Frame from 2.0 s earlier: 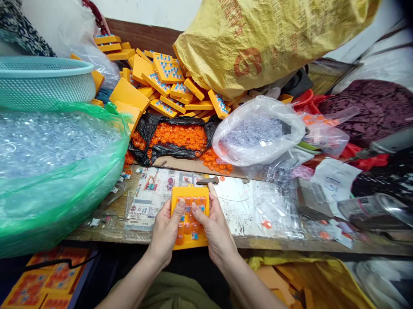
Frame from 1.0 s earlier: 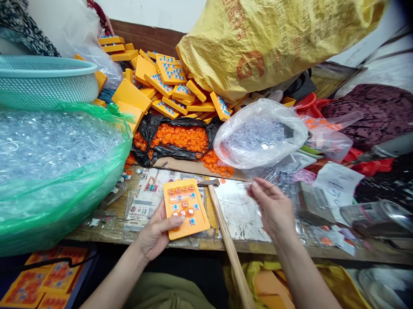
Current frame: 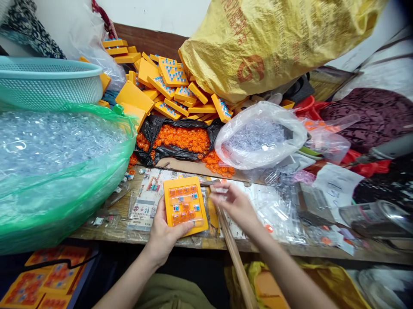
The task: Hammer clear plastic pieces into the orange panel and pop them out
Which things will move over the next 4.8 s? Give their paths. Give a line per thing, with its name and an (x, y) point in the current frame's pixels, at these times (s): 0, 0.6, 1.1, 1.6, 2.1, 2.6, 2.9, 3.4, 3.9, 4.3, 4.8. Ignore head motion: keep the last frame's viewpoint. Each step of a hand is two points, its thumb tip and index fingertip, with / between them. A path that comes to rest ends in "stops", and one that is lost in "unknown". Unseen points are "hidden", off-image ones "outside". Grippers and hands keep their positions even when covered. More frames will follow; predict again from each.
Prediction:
orange panel with orange caps and clear covers: (186, 206) (188, 209) (183, 205) (186, 207) (162, 204) (166, 222) (172, 223) (177, 211) (178, 212) (182, 215) (183, 209)
left hand: (197, 220)/(176, 193) (197, 223)/(182, 198) (195, 219)/(174, 196) (196, 228)/(172, 197) (171, 218)/(153, 196) (170, 237)/(157, 201) (172, 242)/(164, 205) (188, 230)/(172, 202) (189, 230)/(168, 202) (185, 235)/(166, 205) (190, 223)/(174, 193)
right hand: (209, 192)/(216, 188) (244, 140)/(242, 141) (203, 210)/(205, 206) (200, 213)/(210, 203) (163, 180)/(172, 157) (79, 164)/(81, 153) (96, 137)/(74, 136) (173, 220)/(166, 220) (178, 224)/(175, 223) (176, 226)/(192, 179) (181, 206)/(191, 170)

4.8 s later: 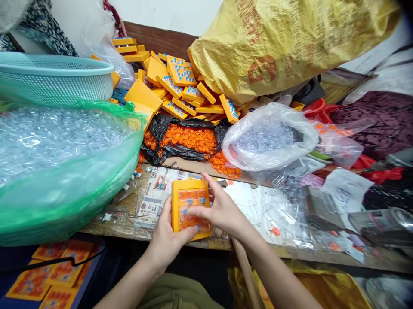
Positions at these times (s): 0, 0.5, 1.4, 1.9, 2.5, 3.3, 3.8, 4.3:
orange panel with orange caps and clear covers: (191, 209) (186, 204) (186, 208) (192, 210) (167, 204) (157, 200) (150, 198) (150, 198)
orange panel with blue squares: (230, 108) (230, 108) (230, 108) (230, 108) (230, 108) (226, 101) (205, 204) (208, 210)
hammer with wooden handle: (238, 246) (238, 246) (238, 246) (238, 246) (238, 246) (238, 246) (238, 246) (246, 224)
left hand: (200, 223)/(182, 193) (189, 214)/(174, 186) (184, 200)/(178, 190) (185, 216)/(180, 199) (163, 197)/(159, 183) unknown
right hand: (189, 206)/(200, 170) (237, 183)/(234, 178) (231, 190)/(229, 193) (207, 204)/(215, 198) (192, 202)/(197, 183) (231, 109)/(233, 104) (224, 191)/(219, 173) (233, 211)/(234, 198)

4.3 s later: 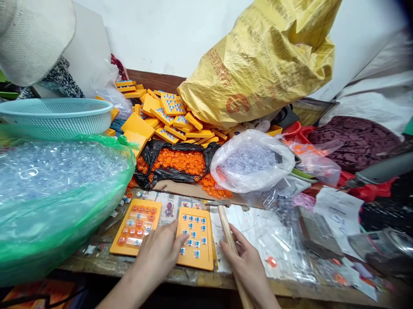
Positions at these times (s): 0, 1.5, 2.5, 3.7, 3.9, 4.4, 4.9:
hammer with wooden handle: (232, 253) (223, 243) (211, 241) (232, 242) (227, 240) (214, 237) (211, 239)
left hand: (182, 232)/(183, 226) (171, 203)/(176, 204) (180, 215)/(186, 190) (193, 208)/(200, 197) (188, 217)/(195, 201) (184, 218)/(192, 197) (185, 217)/(192, 196)
right hand: (221, 237)/(224, 222) (215, 239)/(216, 222) (210, 244)/(202, 220) (223, 242)/(224, 223) (221, 246)/(220, 221) (216, 247)/(207, 223) (214, 248)/(206, 224)

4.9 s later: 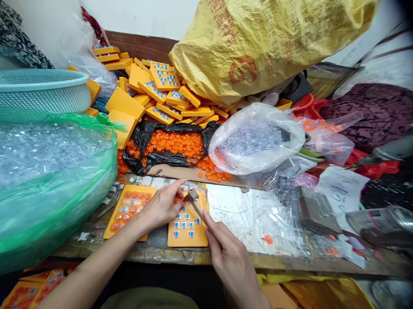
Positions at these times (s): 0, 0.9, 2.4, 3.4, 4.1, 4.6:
hammer with wooden handle: (208, 225) (242, 233) (220, 230) (233, 231) (235, 229) (236, 229)
left hand: (181, 202)/(188, 180) (199, 180)/(203, 183) (192, 204)/(191, 180) (194, 202)/(202, 191) (199, 172)/(202, 172) (196, 172)/(199, 173)
right hand: (211, 232)/(202, 208) (228, 229)/(240, 211) (217, 232)/(212, 212) (226, 230)/(227, 210) (226, 223)/(234, 207) (227, 222)/(236, 207)

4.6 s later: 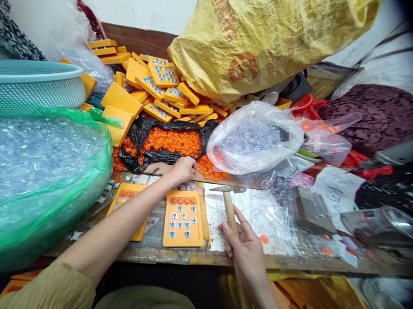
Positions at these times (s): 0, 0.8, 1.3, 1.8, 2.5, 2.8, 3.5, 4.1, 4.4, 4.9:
hammer with wooden handle: (232, 228) (230, 237) (230, 241) (228, 242) (227, 242) (214, 239) (213, 244) (231, 241) (232, 240) (227, 246)
small orange round cap: hidden hidden hidden hidden hidden (179, 207) (181, 212) (184, 215) stops
left hand: (193, 171)/(197, 172) (193, 200)/(197, 183) (193, 209)/(197, 190) (186, 167)/(191, 165) (182, 197)/(189, 189) (178, 208)/(186, 195) (178, 216)/(189, 193) (192, 177)/(199, 176) (197, 176)/(202, 179) (179, 209)/(186, 196)
right hand: (223, 222)/(232, 206) (222, 234)/(226, 213) (222, 244)/(219, 220) unknown

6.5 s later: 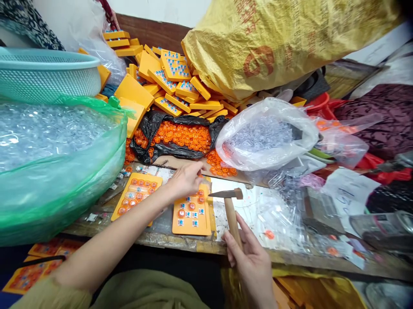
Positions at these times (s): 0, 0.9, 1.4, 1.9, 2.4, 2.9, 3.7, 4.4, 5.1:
hammer with wooden handle: (235, 233) (219, 244) (247, 234) (246, 234) (242, 236) (229, 251) (226, 250) (254, 246) (254, 247)
left hand: (199, 180)/(205, 174) (187, 214)/(191, 197) (210, 173)/(214, 174) (207, 171)/(211, 174) (199, 174)/(207, 169) (195, 214)/(202, 191) (192, 217)/(198, 184) (227, 189)/(234, 185) (226, 189)/(229, 191)
right hand: (227, 231)/(234, 213) (220, 253)/(214, 228) (237, 226)/(250, 212) (236, 226)/(249, 212) (232, 230)/(244, 214) (224, 256)/(222, 233) (227, 258)/(219, 232) (243, 234)/(260, 220) (243, 235)/(260, 221)

